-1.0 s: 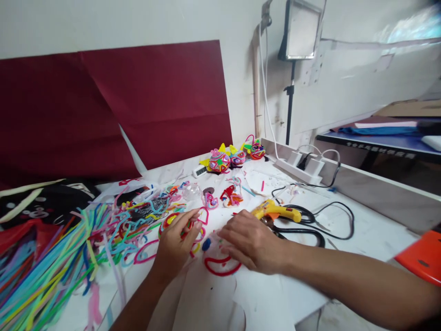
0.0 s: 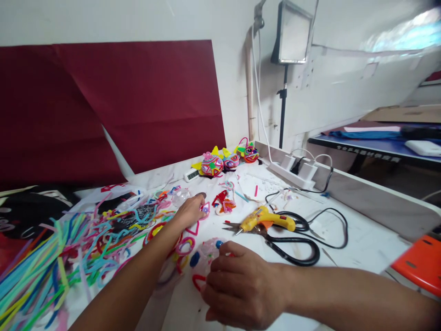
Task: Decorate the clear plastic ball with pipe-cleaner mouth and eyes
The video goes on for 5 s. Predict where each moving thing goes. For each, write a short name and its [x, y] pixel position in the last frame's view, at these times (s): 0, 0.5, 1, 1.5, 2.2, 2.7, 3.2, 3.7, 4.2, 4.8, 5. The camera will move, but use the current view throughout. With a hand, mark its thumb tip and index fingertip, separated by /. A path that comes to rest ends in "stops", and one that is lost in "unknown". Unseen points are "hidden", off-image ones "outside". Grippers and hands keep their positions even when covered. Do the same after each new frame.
pink and lilac pipe cleaner bundle: [205, 209] [205, 209] [205, 209] [205, 209] [205, 204] [204, 193] [195, 203] [185, 207] [183, 203] stops
left hand: [207, 211]/[204, 206] [198, 206]/[199, 200] [185, 204]/[186, 205] [182, 203]/[183, 205] [207, 201]/[205, 198] [204, 193]/[201, 190] [198, 202]/[194, 196] [192, 199]/[192, 194] [184, 196]/[183, 194] [187, 192]/[191, 187] [187, 195]/[195, 189]
right hand: [204, 321]/[209, 298] [202, 329]/[210, 301] [203, 329]/[214, 308] [204, 323]/[212, 302] [199, 325]/[209, 298] [220, 247]/[215, 247] [202, 206]/[204, 200] [201, 199]/[196, 200] [202, 195]/[192, 189] [202, 195]/[195, 197] [199, 196]/[194, 198]

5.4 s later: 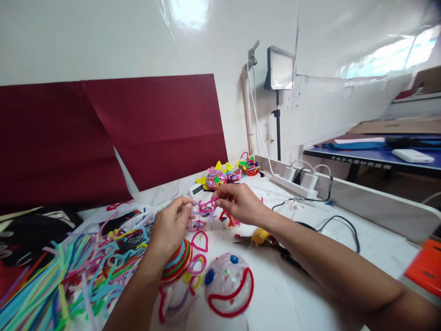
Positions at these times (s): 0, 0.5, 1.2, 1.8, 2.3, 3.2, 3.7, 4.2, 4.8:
pink and lilac pipe cleaner bundle: [207, 206] [206, 197] [208, 207] [212, 212] [206, 204] [213, 185] [217, 183] [212, 197] [210, 205]
left hand: [193, 205]/[195, 204] [185, 199]/[183, 197] [203, 214]/[209, 207] [207, 221]/[208, 224] [203, 212]/[203, 222] [199, 204]/[196, 215] [179, 198]/[177, 200] [191, 207]/[194, 206] [201, 213]/[205, 213]
right hand: [218, 203]/[214, 205] [214, 201]/[217, 200] [214, 204]/[215, 204] [215, 206]/[214, 206] [204, 218]/[209, 209] [215, 194]/[220, 195] [224, 192]/[230, 187] [216, 201]/[216, 194] [198, 211]/[210, 212]

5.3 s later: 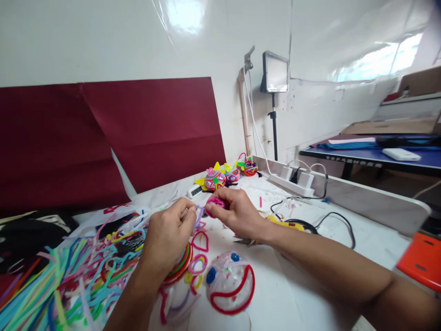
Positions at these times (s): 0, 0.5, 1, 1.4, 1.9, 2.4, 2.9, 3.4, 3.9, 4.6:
pink and lilac pipe cleaner bundle: [212, 203] [211, 207] [212, 211] [215, 206] [212, 213] [222, 195] [220, 200] stops
left hand: [195, 209]/[195, 217] [164, 196]/[165, 196] [148, 194]/[146, 194] [153, 196]/[151, 195] [138, 192]/[127, 184] [158, 193]/[150, 190] [152, 199]/[157, 196] [154, 205]/[161, 198] [150, 198]/[153, 197] [161, 201]/[163, 197]
right hand: [207, 207]/[212, 213] [204, 213]/[210, 217] [203, 213]/[209, 216] [207, 207]/[214, 211] [205, 217]/[211, 216] [216, 196]/[224, 199] [214, 203]/[219, 204] [214, 204]/[218, 205] [213, 202]/[219, 204] [216, 203]/[221, 205]

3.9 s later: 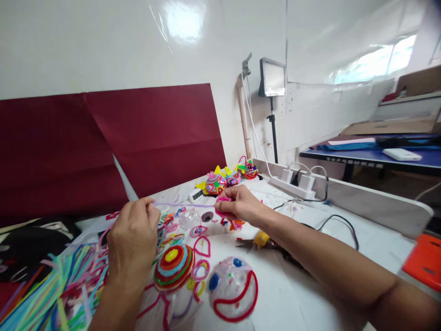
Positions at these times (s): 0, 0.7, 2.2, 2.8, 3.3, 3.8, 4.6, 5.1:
pink and lilac pipe cleaner bundle: [220, 204] [222, 204] [227, 198] [227, 198] [222, 206] [217, 214] [216, 216] [217, 212]
left hand: [152, 205]/[156, 203] [163, 207]/[165, 202] [170, 206]/[174, 204] [130, 205]/[137, 201] [177, 202]/[179, 206] [161, 201]/[160, 203] [156, 204]/[154, 205] [170, 200]/[167, 201]
right hand: [214, 207]/[221, 209] [218, 208]/[222, 210] [222, 201]/[228, 205] [222, 205]/[232, 207] [217, 212]/[223, 214] [211, 220]/[217, 220] [211, 221]/[219, 224] [214, 219]/[217, 213]

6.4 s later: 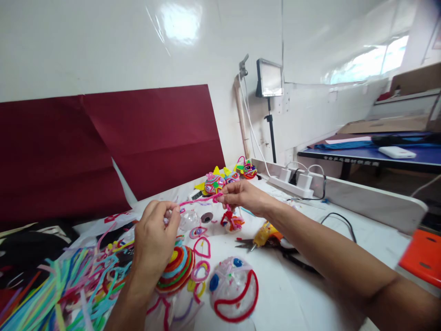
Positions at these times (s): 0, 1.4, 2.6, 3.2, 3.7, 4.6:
pink and lilac pipe cleaner bundle: [210, 198] [207, 203] [198, 199] [194, 197] [190, 199] [191, 198]
left hand: [177, 208]/[177, 211] [179, 208]/[180, 211] [156, 205]/[156, 207] [160, 204]/[160, 207] [153, 205]/[154, 207] [159, 206]/[150, 213]
right hand: [214, 202]/[224, 203] [214, 202]/[221, 198] [218, 200]/[218, 194] [223, 193]/[224, 191] [220, 198]/[220, 197] [222, 199]/[225, 197]

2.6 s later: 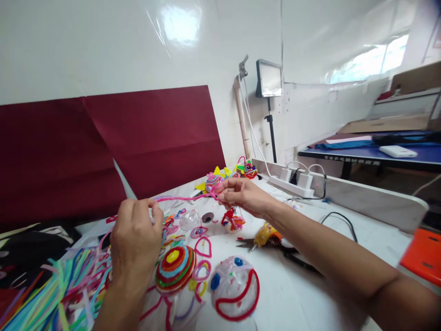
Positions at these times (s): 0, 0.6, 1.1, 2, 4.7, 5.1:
pink and lilac pipe cleaner bundle: [198, 198] [195, 196] [191, 198] [192, 198] [298, 213] [298, 213]
right hand: [219, 200]/[219, 193] [223, 193]/[225, 191] [221, 197]/[221, 197] [223, 198]/[226, 196] [283, 184]/[278, 188] [254, 203]/[250, 204]

